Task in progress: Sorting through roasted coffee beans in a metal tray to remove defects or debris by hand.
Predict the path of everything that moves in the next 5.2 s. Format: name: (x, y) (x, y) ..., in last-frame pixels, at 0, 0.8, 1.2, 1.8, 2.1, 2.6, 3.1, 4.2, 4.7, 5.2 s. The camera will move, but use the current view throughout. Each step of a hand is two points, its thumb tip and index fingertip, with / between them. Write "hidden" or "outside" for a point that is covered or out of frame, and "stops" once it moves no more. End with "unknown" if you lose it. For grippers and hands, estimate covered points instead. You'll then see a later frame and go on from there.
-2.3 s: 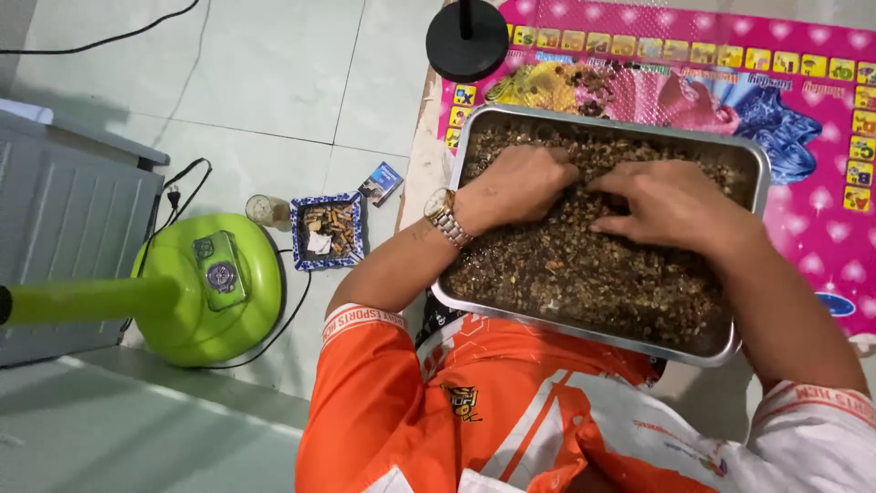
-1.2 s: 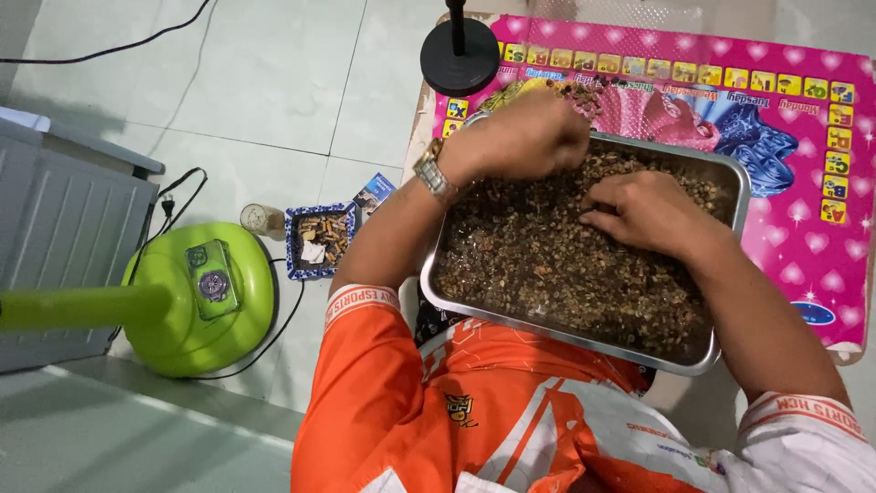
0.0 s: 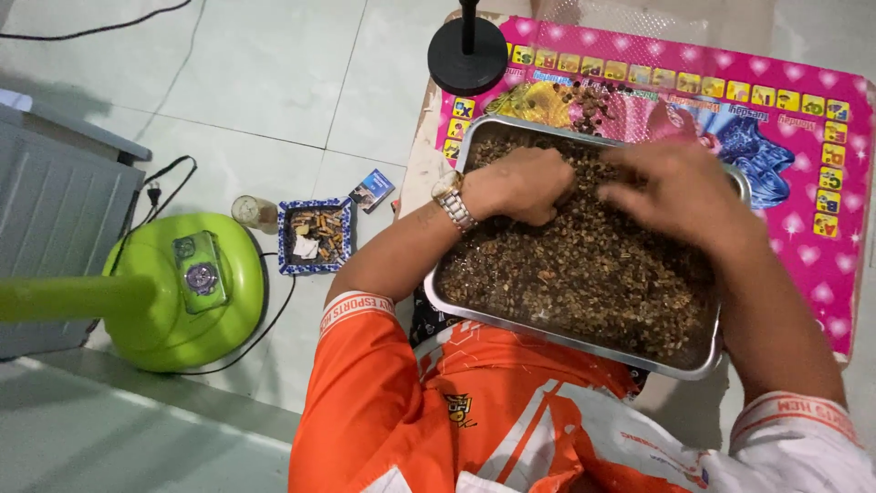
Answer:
left hand: (540, 205)/(541, 201) (565, 174)/(573, 172) (551, 114)/(572, 89) (530, 213)/(530, 207) (557, 202)/(554, 197) (574, 182)/(569, 180) (576, 107)/(563, 92) (527, 211)/(530, 206) (562, 78)/(571, 82) (531, 225)/(531, 222)
right hand: (608, 193)/(609, 155) (589, 223)/(598, 217) (593, 218)/(595, 210) (609, 194)/(606, 156) (588, 254)/(583, 222) (591, 218)/(594, 213) (596, 218)/(598, 208) (574, 265)/(575, 236) (578, 259)/(572, 246) (619, 142)/(619, 140)

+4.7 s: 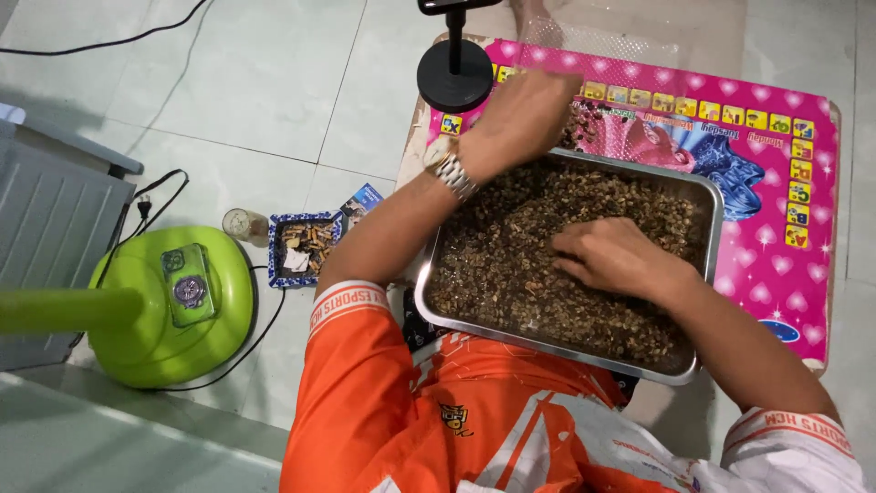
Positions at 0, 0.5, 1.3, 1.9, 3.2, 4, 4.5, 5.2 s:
left hand: (551, 93)/(560, 97) (522, 233)/(521, 230) (536, 218)/(534, 214) (530, 214)/(534, 209) (532, 196)/(539, 193) (530, 215)/(541, 214) (524, 215)/(541, 213) (524, 194)/(545, 201)
right hand: (567, 266)/(561, 253) (605, 154)/(605, 152) (567, 257)/(572, 233) (573, 234)/(566, 222) (572, 226)/(582, 219) (568, 239)/(574, 220) (572, 226)/(579, 219) (571, 225)/(582, 218)

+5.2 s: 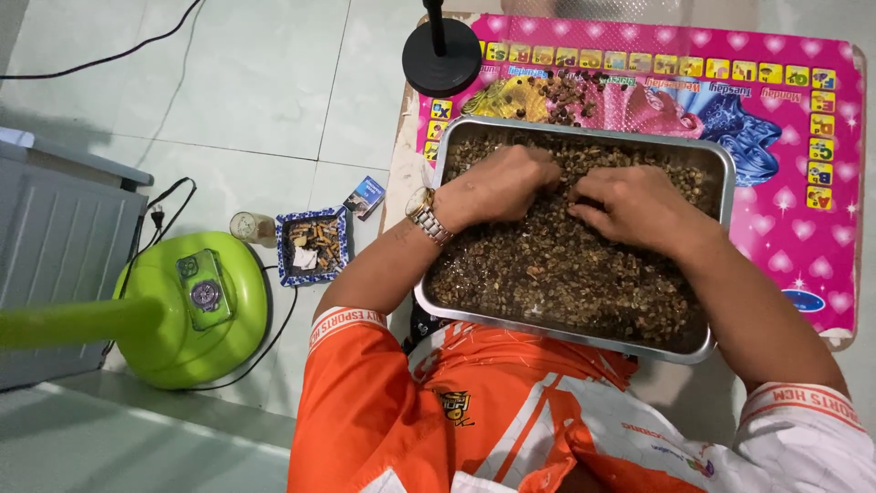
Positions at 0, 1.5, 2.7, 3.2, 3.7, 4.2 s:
dark coffee bean: hidden hidden (562, 187) (578, 87) hidden hidden
dark coffee bean: hidden hidden (574, 193) (572, 197) (608, 131) hidden
left hand: (525, 182)/(548, 188) (562, 134)/(539, 133) (554, 199)/(550, 198) (570, 94)/(579, 86) (532, 210)/(544, 203) (534, 208)/(527, 215)
right hand: (578, 211)/(589, 203) (572, 225)/(575, 196) (583, 199)/(582, 195) (588, 202)/(577, 192) (616, 127)/(609, 125) (581, 218)/(575, 193)

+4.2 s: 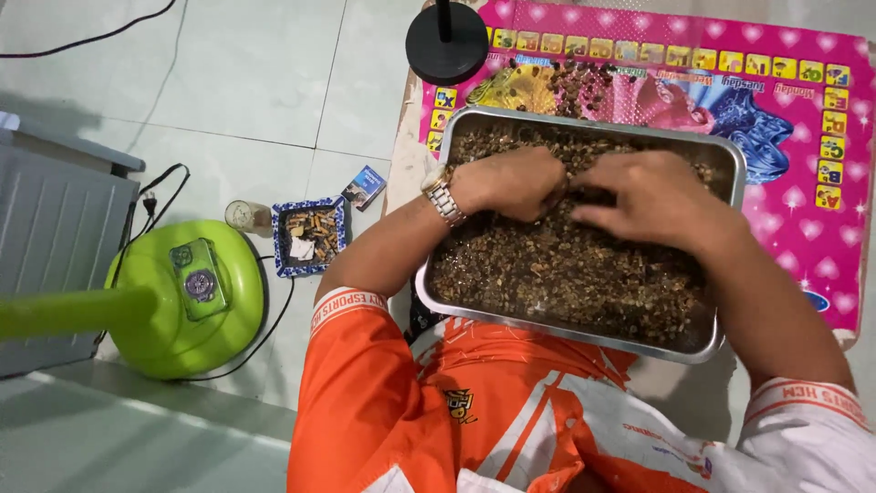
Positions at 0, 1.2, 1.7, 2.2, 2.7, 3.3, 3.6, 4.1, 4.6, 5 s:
dark coffee bean: hidden hidden hidden hidden (567, 216) (607, 69) hidden hidden hidden hidden
left hand: (536, 200)/(529, 208) (524, 213)/(538, 198) (533, 226)/(529, 207) (534, 210)/(530, 202) (584, 77)/(591, 63) (532, 218)/(532, 211) (525, 207)/(527, 207) (538, 122)/(540, 137) (538, 177)/(545, 170) (523, 201)/(526, 196)
right hand: (585, 211)/(579, 185) (584, 212)/(580, 202) (605, 95)/(605, 61) (580, 240)/(573, 207) (579, 227)/(582, 216) (618, 74)/(619, 62) (593, 181)/(591, 156) (587, 222)/(588, 208) (583, 219)/(576, 207) (620, 123)/(615, 113)

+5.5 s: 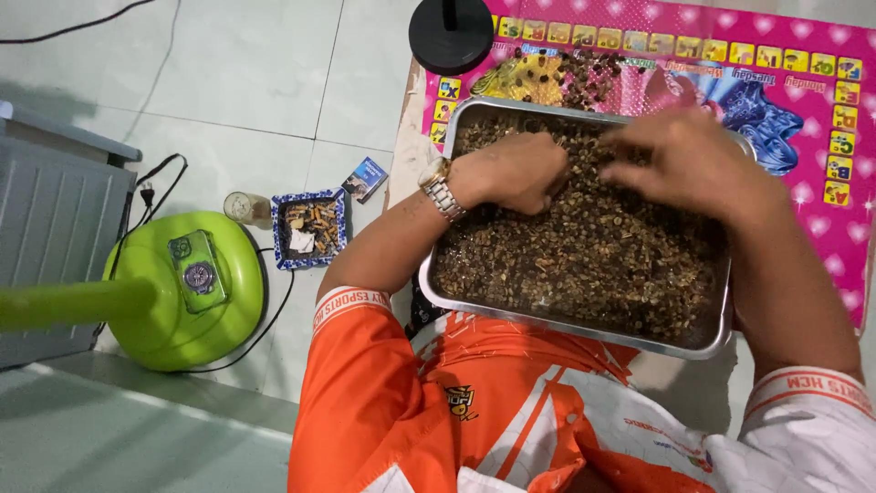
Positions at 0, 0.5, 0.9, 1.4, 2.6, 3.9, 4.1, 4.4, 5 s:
left hand: (532, 193)/(531, 196) (555, 76)/(561, 89) (544, 178)/(553, 161) (531, 189)/(533, 194) (530, 191)/(532, 193) (550, 188)/(552, 183) (554, 182)/(550, 186) (570, 146)/(559, 167) (613, 88)/(607, 74)
right hand: (614, 175)/(606, 142) (594, 231)/(580, 189) (585, 222)/(586, 211) (610, 170)/(605, 165) (566, 115)/(583, 111) (600, 179)/(599, 172) (600, 185)/(599, 178) (605, 182)/(598, 172) (601, 186)/(593, 177)

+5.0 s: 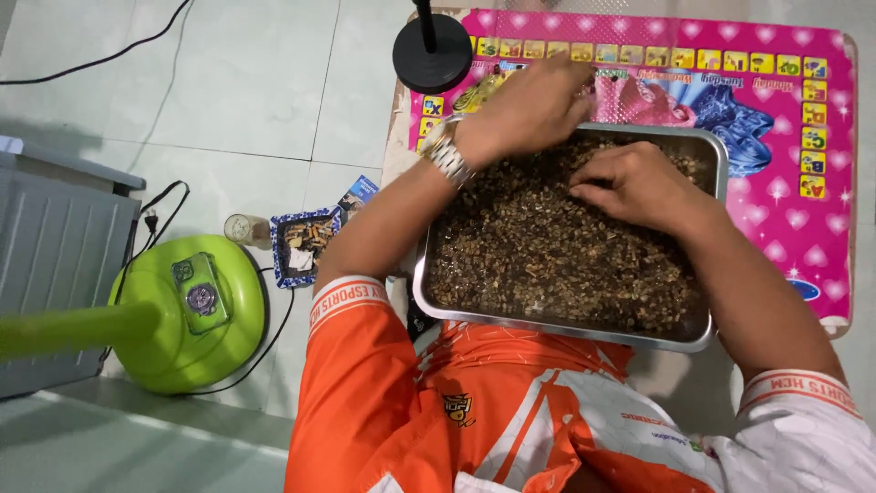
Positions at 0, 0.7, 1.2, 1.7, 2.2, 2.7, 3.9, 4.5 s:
left hand: (588, 99)/(582, 86) (522, 211)/(526, 206) (540, 192)/(544, 193) (543, 197)/(546, 199) (550, 116)/(553, 127) (541, 48)/(539, 48) (531, 189)/(536, 194) (522, 157)/(538, 156)
right hand: (584, 193)/(575, 185) (593, 113)/(595, 80) (572, 205)/(573, 188) (579, 206)/(575, 195) (576, 212)/(585, 196) (570, 209)/(571, 183) (577, 207)/(577, 204) (579, 194)/(577, 189)

